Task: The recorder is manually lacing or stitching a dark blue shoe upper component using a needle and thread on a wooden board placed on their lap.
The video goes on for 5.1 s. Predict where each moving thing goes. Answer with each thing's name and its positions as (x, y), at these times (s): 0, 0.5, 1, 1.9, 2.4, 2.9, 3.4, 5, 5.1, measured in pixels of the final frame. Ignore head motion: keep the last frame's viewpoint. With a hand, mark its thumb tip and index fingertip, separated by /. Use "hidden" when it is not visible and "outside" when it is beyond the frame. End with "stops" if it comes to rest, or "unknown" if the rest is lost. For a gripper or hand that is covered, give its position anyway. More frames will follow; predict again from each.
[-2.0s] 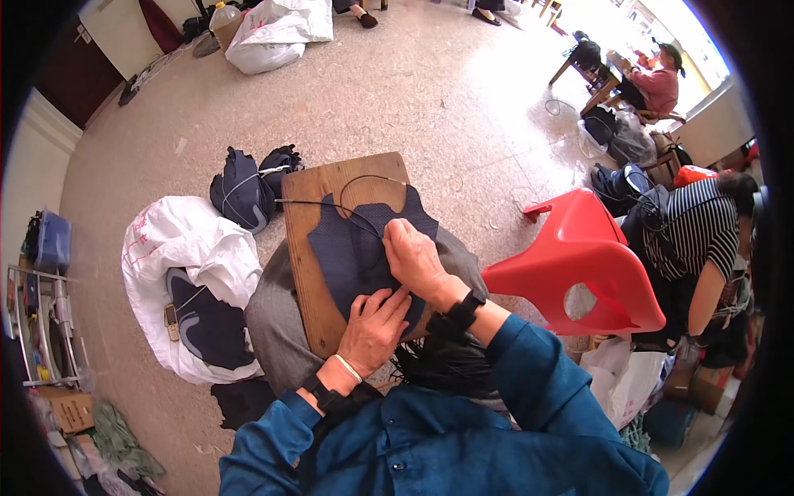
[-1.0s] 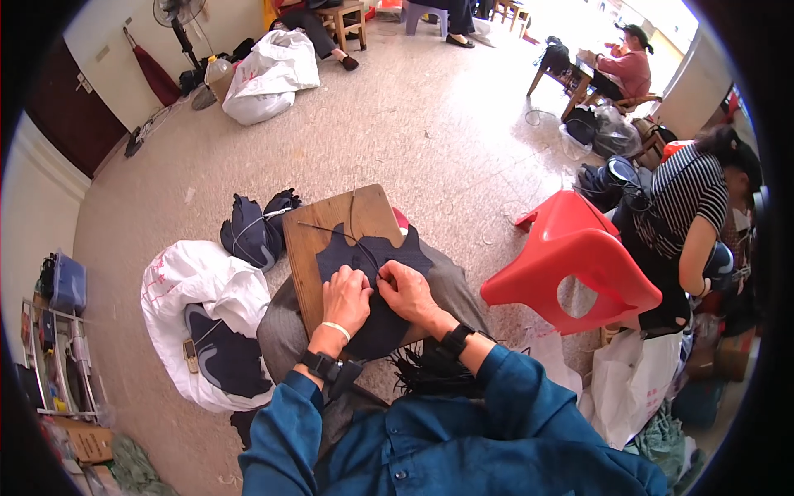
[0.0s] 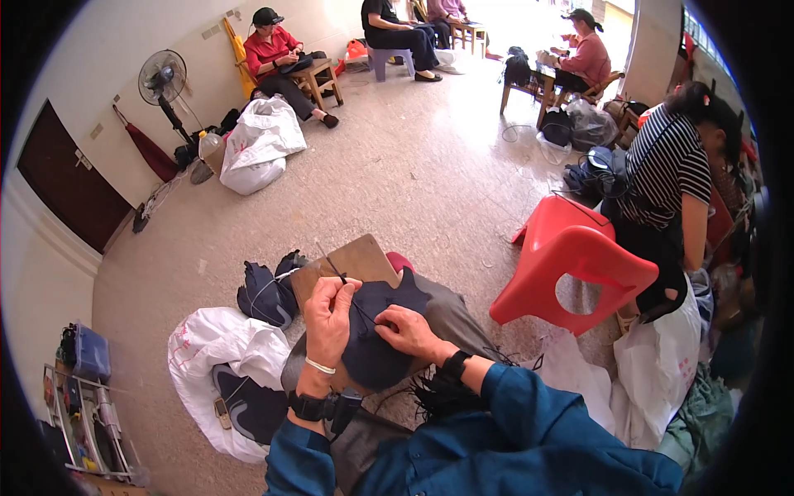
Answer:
dark blue shoe upper: (376, 327) (374, 327) (376, 331) (367, 328) (367, 325) (367, 325) (362, 329) stops
black shoelace: (357, 306) (355, 308) (355, 312) (363, 312) (361, 312) (367, 316) (370, 328) (364, 339) (364, 339)
left hand: (350, 282)/(356, 285) (341, 284)/(343, 280) (338, 283)/(337, 283) (384, 341)/(354, 317) (388, 342)/(355, 317) (390, 341)/(357, 318) (362, 345)/(355, 329) stops
right hand: (378, 328)/(378, 323) (379, 327)/(378, 322) (372, 329)/(372, 322) (352, 293)/(350, 291) (365, 275)/(355, 273) (372, 273)/(365, 268) (397, 302)/(389, 303) (368, 343)/(371, 339) (369, 341)/(371, 338)

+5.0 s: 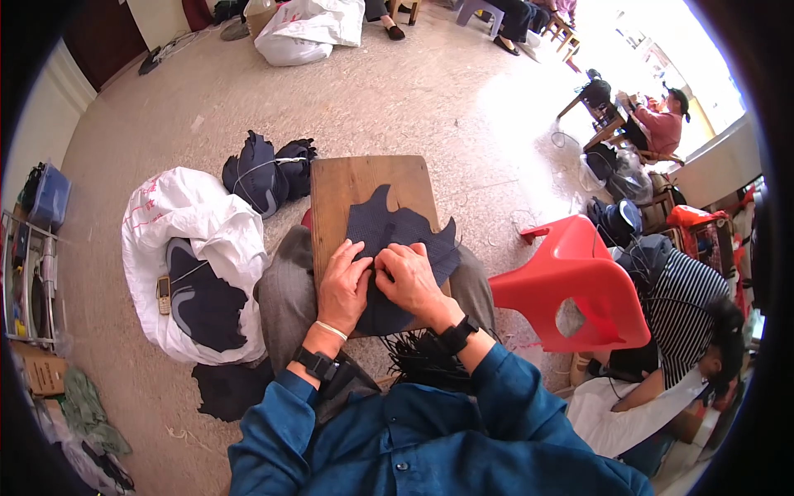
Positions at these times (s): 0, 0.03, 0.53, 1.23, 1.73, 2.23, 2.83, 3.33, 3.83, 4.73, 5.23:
dark blue shoe upper: (392, 257) (393, 257) (399, 259) (402, 258) (400, 262) (413, 284) (413, 284) (378, 273) (379, 265) (390, 271) (398, 276)
black shoelace: (373, 269) (374, 269) (397, 271) (385, 269) (383, 267) (395, 263) (387, 260) (400, 248) (410, 252) (415, 247) (412, 241)
left hand: (368, 269)/(370, 258) (368, 269)/(370, 259) (368, 272)/(368, 263) (365, 275)/(359, 279) (372, 280)/(370, 271) (380, 259)/(381, 256) (363, 237)/(375, 222) (382, 282)/(359, 244) (384, 285)/(354, 246) unknown
right hand: (377, 276)/(383, 273) (378, 274)/(383, 272) (420, 283)/(417, 276) (399, 288)/(407, 269) (413, 265)/(411, 260) (416, 248)/(404, 242) (386, 245)/(374, 244) (400, 219)/(389, 227) (423, 201)/(405, 213) (451, 178)/(425, 184) (441, 184)/(417, 190)

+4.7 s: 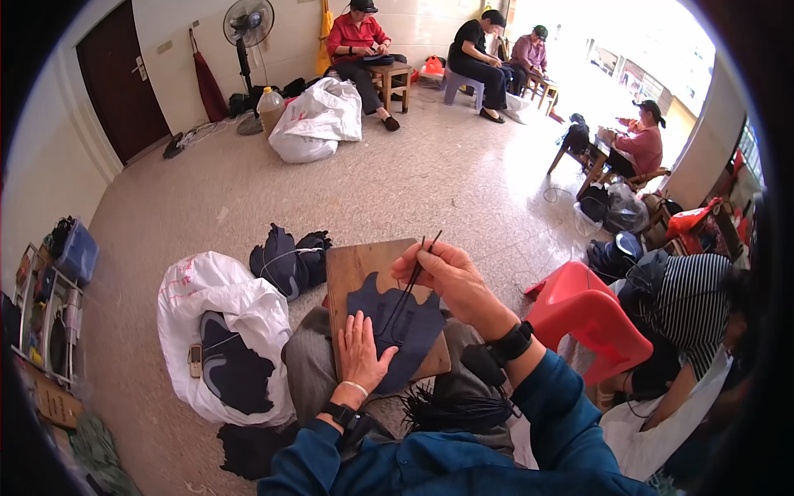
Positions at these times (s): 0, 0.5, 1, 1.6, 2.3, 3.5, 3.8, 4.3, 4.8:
black shoelace: (402, 303) (404, 302) (398, 299) (391, 339) (392, 339) (397, 341) (391, 343) stops
right hand: (421, 249)/(404, 257) (413, 254)/(398, 261) (408, 258)/(393, 264) (455, 310)/(442, 312) (436, 328)/(429, 326) (409, 348)/(411, 344) stops

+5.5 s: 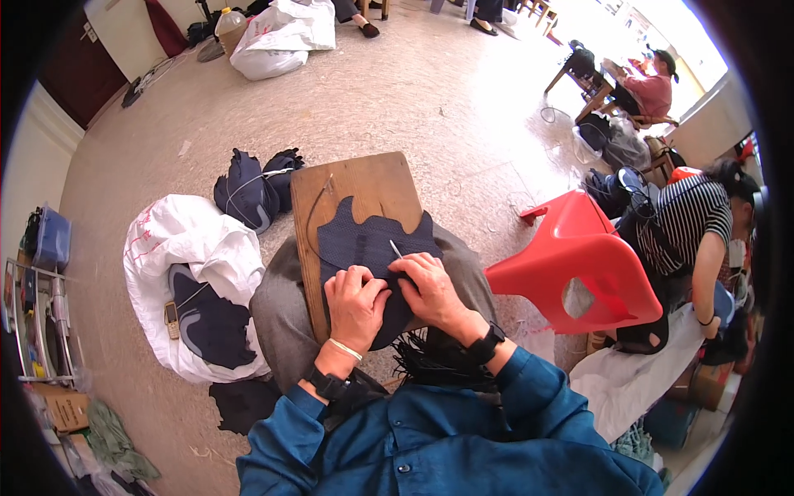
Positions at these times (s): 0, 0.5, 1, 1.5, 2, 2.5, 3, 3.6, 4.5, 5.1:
black shoelace: (387, 280) (385, 279) (382, 276) (376, 283) stops
left hand: (387, 292)/(384, 286) (385, 293)/(381, 289) (380, 298)/(377, 294) (372, 293)/(366, 286) (369, 294)/(363, 290) (385, 312)/(384, 293) (385, 311)/(383, 293) (381, 310)/(381, 293) (381, 310)/(383, 292) (353, 288)/(348, 284)
right hand: (404, 280)/(397, 266) (397, 286)/(392, 268) (395, 289)/(391, 268) (392, 296)/(394, 289) (390, 295)/(390, 288) (395, 298)/(392, 283) (395, 293)/(393, 284) (394, 296)/(394, 285) (391, 295)/(389, 277) (411, 269)/(404, 265)

